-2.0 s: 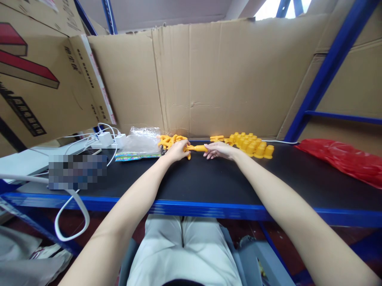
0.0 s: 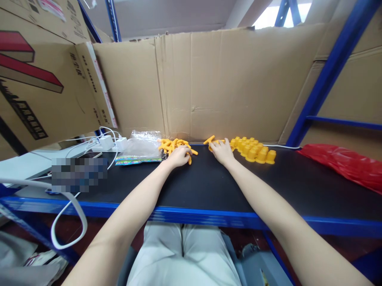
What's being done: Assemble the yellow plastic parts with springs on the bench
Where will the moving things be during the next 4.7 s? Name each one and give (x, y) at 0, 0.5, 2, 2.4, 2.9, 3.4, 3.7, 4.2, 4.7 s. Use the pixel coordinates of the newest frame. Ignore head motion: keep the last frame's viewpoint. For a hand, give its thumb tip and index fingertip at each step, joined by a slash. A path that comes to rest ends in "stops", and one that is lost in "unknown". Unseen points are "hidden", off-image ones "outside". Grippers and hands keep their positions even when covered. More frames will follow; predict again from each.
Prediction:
yellow bell-shaped plastic sleeve: hidden hidden hidden (220, 156) (211, 156) (207, 157) (206, 157) (206, 155) (205, 153)
left hand: (187, 156)/(192, 157) (187, 157)/(193, 159) (188, 148)/(187, 142) (189, 147)/(186, 146) (187, 143)/(188, 141) (186, 144)/(187, 141) (185, 142)/(185, 140) (191, 150)/(191, 147) (188, 156)/(190, 152)

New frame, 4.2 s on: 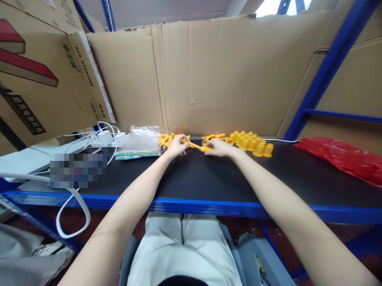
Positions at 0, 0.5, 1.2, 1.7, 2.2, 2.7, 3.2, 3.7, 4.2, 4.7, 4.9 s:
yellow T-handle with metal spiral: (190, 144) (190, 147) (189, 146) (189, 147) (189, 146) (189, 147) (193, 140) (196, 129) (195, 130) (198, 138) (201, 138)
yellow bell-shaped plastic sleeve: (205, 149) (204, 147) (203, 147) (203, 146) (203, 146) (203, 146) (208, 136) (203, 135) (198, 139) (200, 141) (201, 142)
left hand: (190, 145)/(190, 142) (187, 151)/(188, 147) (188, 151)/(188, 146) (188, 150)/(188, 145) (188, 150)/(188, 145) (189, 150)/(188, 145) (189, 147)/(188, 137) (190, 149)/(190, 150) stops
right hand: (206, 154)/(206, 151) (203, 151)/(201, 148) (206, 140)/(204, 146) (205, 142)/(206, 151) (206, 151)/(203, 143) (206, 149)/(205, 148) (212, 136)/(212, 135) (202, 135)/(200, 131) (199, 143)/(197, 143) (203, 143)/(202, 144) (204, 143)/(202, 146)

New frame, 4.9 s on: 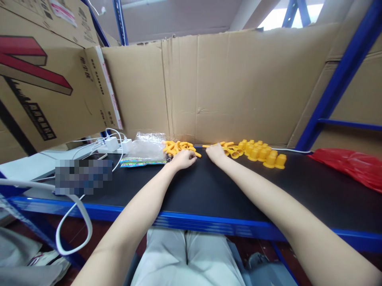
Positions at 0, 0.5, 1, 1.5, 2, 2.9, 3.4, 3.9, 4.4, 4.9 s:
yellow bell-shaped plastic sleeve: hidden hidden hidden (245, 146) (239, 148) (210, 162) (210, 158) (209, 158) (214, 154) (216, 157)
left hand: (196, 158)/(196, 160) (196, 159)/(196, 161) (196, 159)/(196, 161) (196, 158)/(196, 161) (192, 156)/(195, 156) (190, 156)/(195, 155) (192, 151)/(195, 148) (193, 144)/(190, 145) (202, 161)/(199, 160) (196, 157)/(195, 158)
right hand: (210, 151)/(208, 154) (236, 142)/(231, 137) (246, 147)/(240, 145) (245, 146)/(241, 145) (236, 149)/(236, 147) (207, 170)/(211, 166) (213, 162)/(211, 158) (211, 162)/(211, 160) (218, 158)/(216, 155) (221, 162)/(216, 158)

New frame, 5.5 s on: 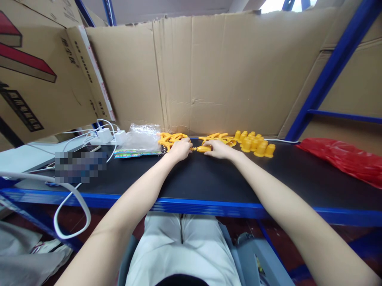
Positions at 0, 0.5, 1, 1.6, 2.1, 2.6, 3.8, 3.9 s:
left hand: (190, 151)/(190, 150) (190, 148)/(189, 143) (189, 151)/(186, 146) (191, 152)/(187, 146) (191, 152)/(187, 146) (191, 152)/(187, 146) (192, 152)/(188, 145) (193, 151)/(189, 141)
right hand: (206, 153)/(203, 149) (203, 153)/(202, 149) (205, 152)/(201, 143) (205, 149)/(204, 146) (204, 146)/(206, 150) (205, 145)/(206, 152) (205, 140)/(203, 146) (207, 138)/(205, 142)

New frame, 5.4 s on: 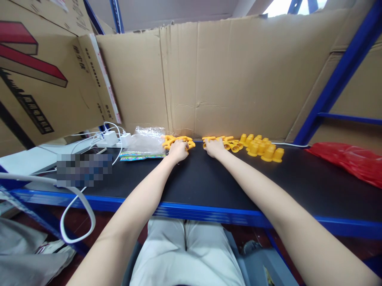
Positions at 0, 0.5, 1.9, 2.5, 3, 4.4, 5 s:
yellow T-handle with metal spiral: hidden hidden (185, 136) (184, 131) (193, 146) (194, 150) (197, 151)
yellow bell-shaped plastic sleeve: hidden hidden (230, 153) (221, 152) (217, 151) (215, 151) (210, 151)
left hand: (187, 150)/(189, 150) (186, 151)/(189, 149) (187, 137)/(187, 137) (186, 134)/(186, 136) (189, 150)/(191, 147) (187, 154)/(191, 154) (190, 154)/(194, 153)
right hand: (206, 147)/(206, 141) (230, 137)/(231, 132) (227, 146)/(222, 144) (216, 157)/(221, 155) (217, 156)/(218, 152) (219, 157)/(216, 149) (215, 155)/(212, 148)

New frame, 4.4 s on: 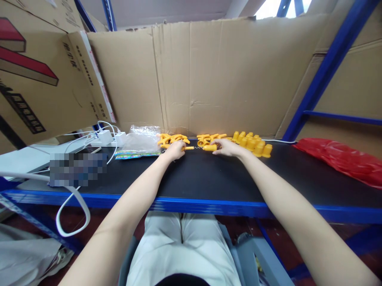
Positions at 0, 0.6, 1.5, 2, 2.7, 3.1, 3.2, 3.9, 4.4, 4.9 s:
yellow bell-shaped plastic sleeve: (209, 148) (204, 148) stops
right hand: (213, 153)/(210, 146) (208, 152)/(206, 145) (205, 142)/(205, 151) (205, 150)/(205, 148) (205, 150)/(205, 149) (204, 145)/(208, 153) (203, 145)/(207, 152) (203, 142)/(206, 154) (202, 149)/(204, 149) (203, 147)/(205, 151)

